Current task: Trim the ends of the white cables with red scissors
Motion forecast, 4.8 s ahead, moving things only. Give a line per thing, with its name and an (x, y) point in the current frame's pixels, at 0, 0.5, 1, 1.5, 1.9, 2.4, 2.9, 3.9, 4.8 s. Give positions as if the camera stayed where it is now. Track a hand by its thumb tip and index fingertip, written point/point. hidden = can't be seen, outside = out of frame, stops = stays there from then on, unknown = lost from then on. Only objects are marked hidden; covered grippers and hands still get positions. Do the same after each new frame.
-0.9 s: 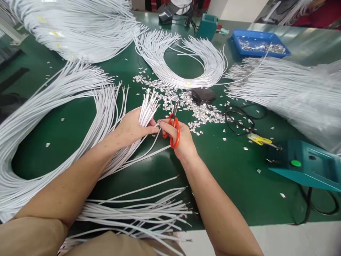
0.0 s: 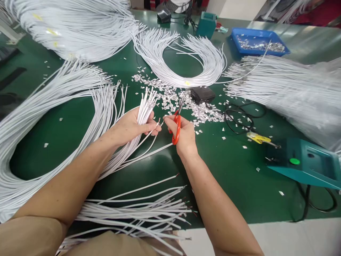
red-handled scissors: (177, 124) (171, 127) (181, 122) (177, 123) (167, 128) (165, 128) (166, 127) (178, 122) (183, 120)
left hand: (160, 125)/(153, 118) (159, 130)/(153, 119) (159, 123)/(153, 120) (161, 127)/(155, 120) (158, 123)/(150, 116) (158, 124)/(151, 117) (158, 120)/(150, 116) (162, 125)/(155, 124) (164, 131)/(158, 127)
right hand: (164, 117)/(165, 120) (157, 123)/(159, 126) (164, 117)/(165, 116) (164, 115)/(163, 122) (160, 125)/(168, 133) (161, 128)/(168, 135) (163, 127)/(168, 133) (164, 120)/(163, 120) (167, 115)/(169, 122)

